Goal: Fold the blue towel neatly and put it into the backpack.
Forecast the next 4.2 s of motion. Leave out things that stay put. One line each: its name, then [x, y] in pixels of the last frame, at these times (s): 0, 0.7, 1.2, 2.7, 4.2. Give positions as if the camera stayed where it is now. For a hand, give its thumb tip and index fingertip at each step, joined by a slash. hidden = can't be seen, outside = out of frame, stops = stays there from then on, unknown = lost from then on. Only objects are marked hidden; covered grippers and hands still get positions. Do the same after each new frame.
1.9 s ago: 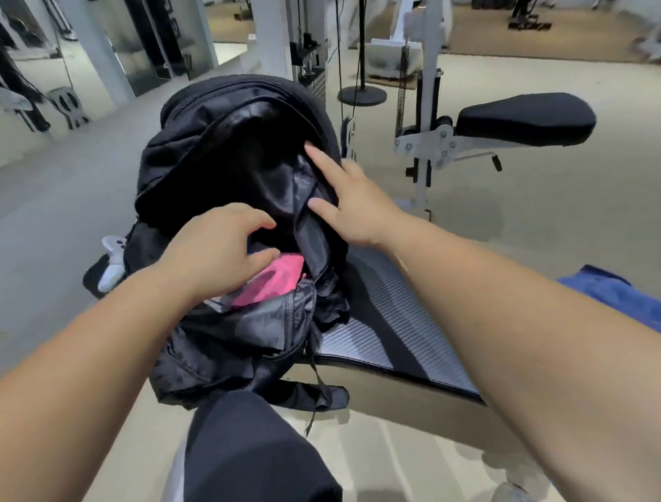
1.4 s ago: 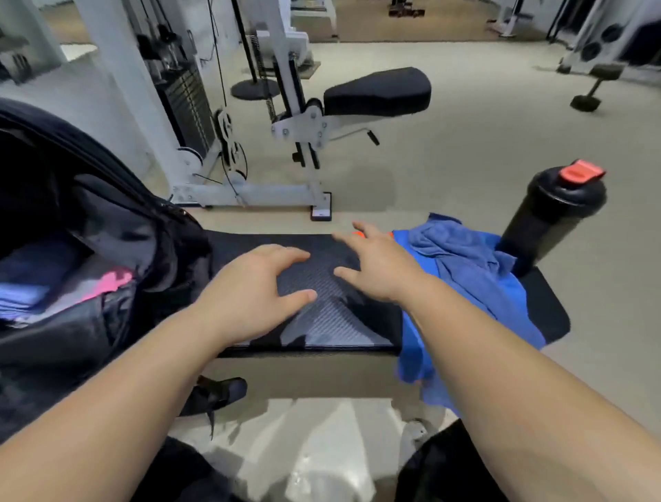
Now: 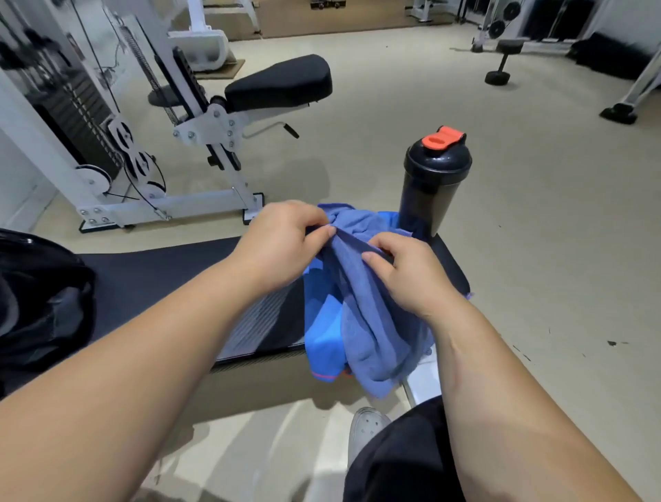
blue microfiber towel: [372, 295] [246, 257] [263, 372] [280, 307] [285, 296]
left hand: [329, 223]/[322, 236] [40, 77]/[61, 122] [124, 343]/[88, 352] [249, 257]/[242, 241] [129, 319]/[118, 330]
right hand: [365, 252]/[369, 261] [416, 190]/[418, 190] [406, 286]/[418, 295] [285, 258]/[305, 226] [223, 313]/[231, 271]

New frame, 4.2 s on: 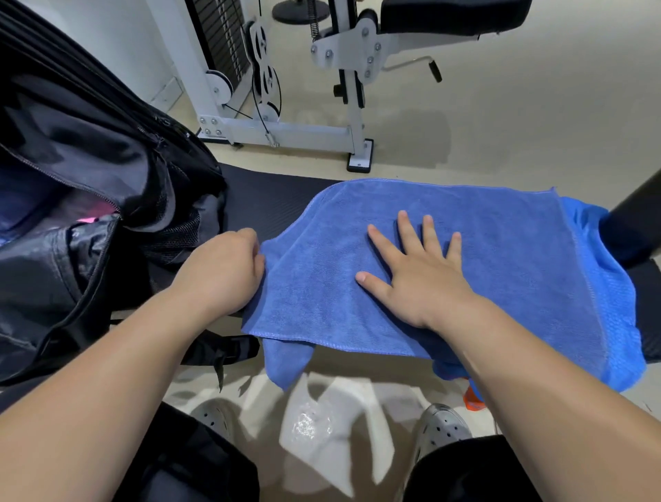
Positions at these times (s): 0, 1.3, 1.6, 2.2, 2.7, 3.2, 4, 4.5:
blue microfiber towel: [423, 271] [423, 261] [418, 259] [420, 256] [417, 263] [424, 263] [399, 260] [388, 261]
left hand: [261, 248]/[250, 255] [244, 260]/[236, 255] [251, 262]/[231, 261] [253, 283]/[253, 244] [189, 251]/[202, 237] [227, 276]/[254, 283] [224, 289]/[263, 271] [234, 297]/[265, 283]
right hand: [360, 271]/[373, 225] [299, 235]/[304, 210] [276, 230]/[280, 209] [310, 184]/[313, 170] [329, 183]/[328, 173] [338, 207]/[331, 205] [309, 206]/[316, 209] [321, 215]/[336, 229]

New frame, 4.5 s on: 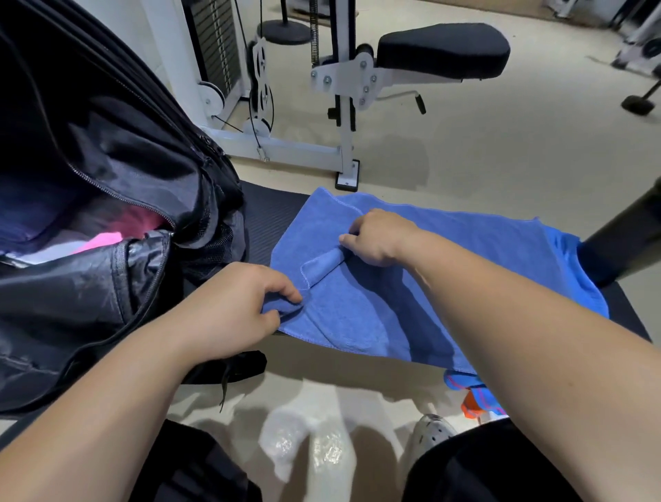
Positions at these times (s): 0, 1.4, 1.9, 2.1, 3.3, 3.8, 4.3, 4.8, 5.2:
blue microfiber towel: [413, 279] [431, 265] [439, 279] [446, 291] [415, 289] [361, 280] [360, 278] [361, 276] [377, 273]
left hand: [273, 313]/[304, 299] [458, 324]/[482, 328] [516, 347]/[514, 318] [433, 311]/[419, 295] [314, 306]/[333, 298] [290, 291]/[285, 288] [429, 357]/[402, 338] [397, 346]/[394, 344] [411, 339]/[410, 339]
right hand: [344, 235]/[354, 248] [484, 160]/[465, 172] [463, 216]/[469, 226] [433, 234]/[441, 214] [335, 213]/[339, 199] [316, 216]/[318, 197] [405, 237]/[403, 224] [380, 229]/[385, 227] [412, 210]/[409, 202]

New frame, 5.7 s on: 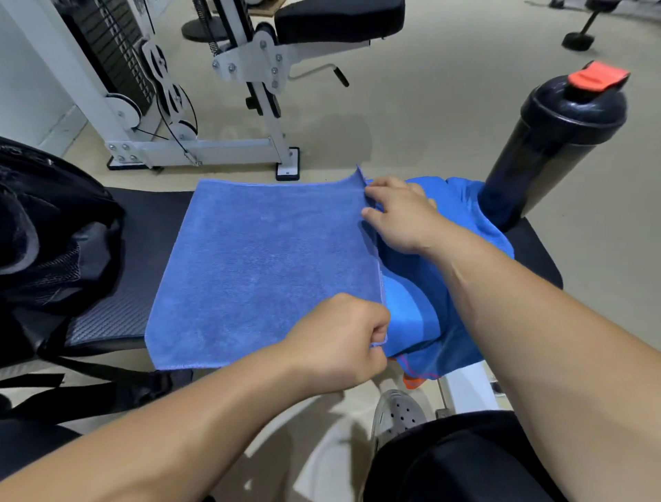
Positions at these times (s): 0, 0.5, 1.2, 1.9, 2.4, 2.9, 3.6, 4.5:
blue microfiber towel: [274, 269] [287, 269] [286, 273] [286, 277] [280, 252] [263, 240] [263, 267] [259, 267]
left hand: [366, 343]/[364, 343] [312, 267]/[304, 246] [239, 201]/[237, 191] [211, 188]/[215, 165] [195, 154]/[198, 142] [136, 174]/[153, 171] [155, 304]/[157, 303] [196, 275]/[188, 249]
right hand: [364, 206]/[364, 195] [326, 226]/[348, 184] [326, 204]/[331, 190] [362, 183]/[352, 170] [353, 146]/[349, 151] [375, 165]/[369, 164] [374, 279]/[369, 278] [269, 268]/[286, 224]

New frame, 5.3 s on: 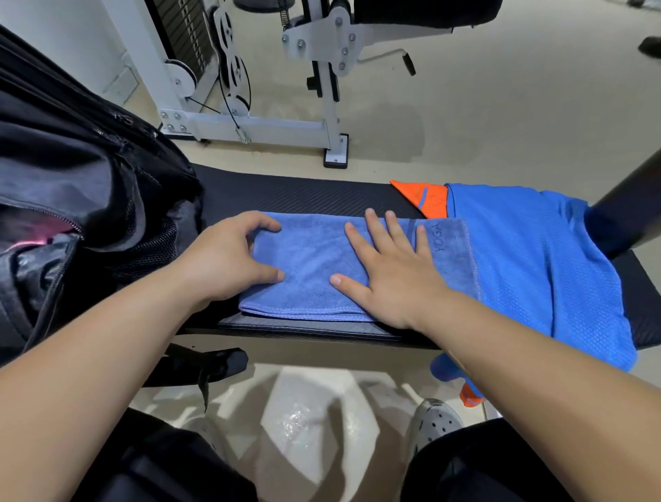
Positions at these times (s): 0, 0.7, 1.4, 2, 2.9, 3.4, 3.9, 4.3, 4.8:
blue microfiber towel: [346, 267] [362, 261] [436, 276] [423, 270] [395, 262] [355, 282] [356, 287] [362, 239] [360, 260]
left hand: [285, 276]/[279, 232] [322, 256]/[318, 192] [462, 262]/[471, 237] [477, 293]/[455, 236] [355, 276]/[329, 230] [345, 286]/[315, 222] [341, 283]/[317, 250] [326, 234]/[317, 215] [318, 299]/[316, 270]
right hand: [335, 274]/[351, 222] [360, 256]/[375, 208] [492, 273]/[461, 259] [461, 251]/[444, 232] [433, 220]/[423, 177] [366, 265]/[370, 191] [370, 289]/[369, 245] [367, 240]/[376, 199] [407, 276]/[390, 256]

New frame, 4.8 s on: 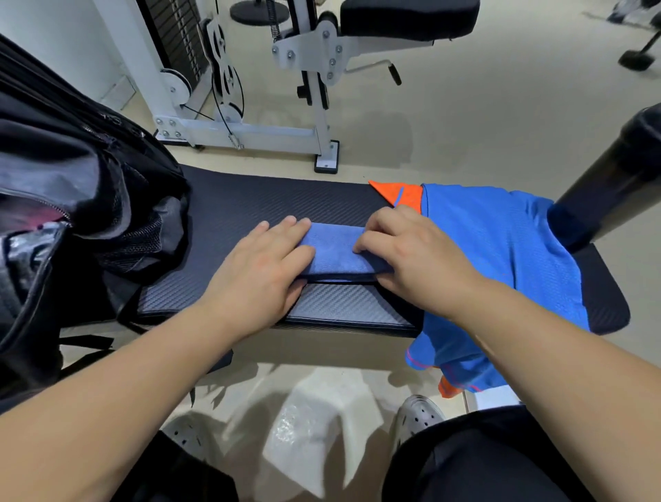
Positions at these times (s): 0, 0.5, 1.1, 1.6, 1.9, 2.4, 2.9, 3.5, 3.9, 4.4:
blue microfiber towel: [336, 252] [347, 254] [338, 252] [327, 297] [308, 296] outside outside outside [3, 203] [9, 209]
black backpack: [81, 212] [81, 212] [81, 212] [81, 212] [81, 212] [81, 212] outside [16, 188] [20, 189] [22, 190]
left hand: [297, 289]/[295, 262] [342, 256]/[335, 216] [338, 249]/[330, 205] [334, 301]/[343, 217] [311, 297]/[328, 228] outside outside outside outside/[6, 159] [12, 229]/[26, 178]
right hand: [379, 267]/[363, 248] [362, 226]/[361, 201] [347, 236]/[361, 194] [339, 291]/[345, 225] [324, 267]/[322, 201] outside outside outside [8, 79]/outside [22, 95]/outside

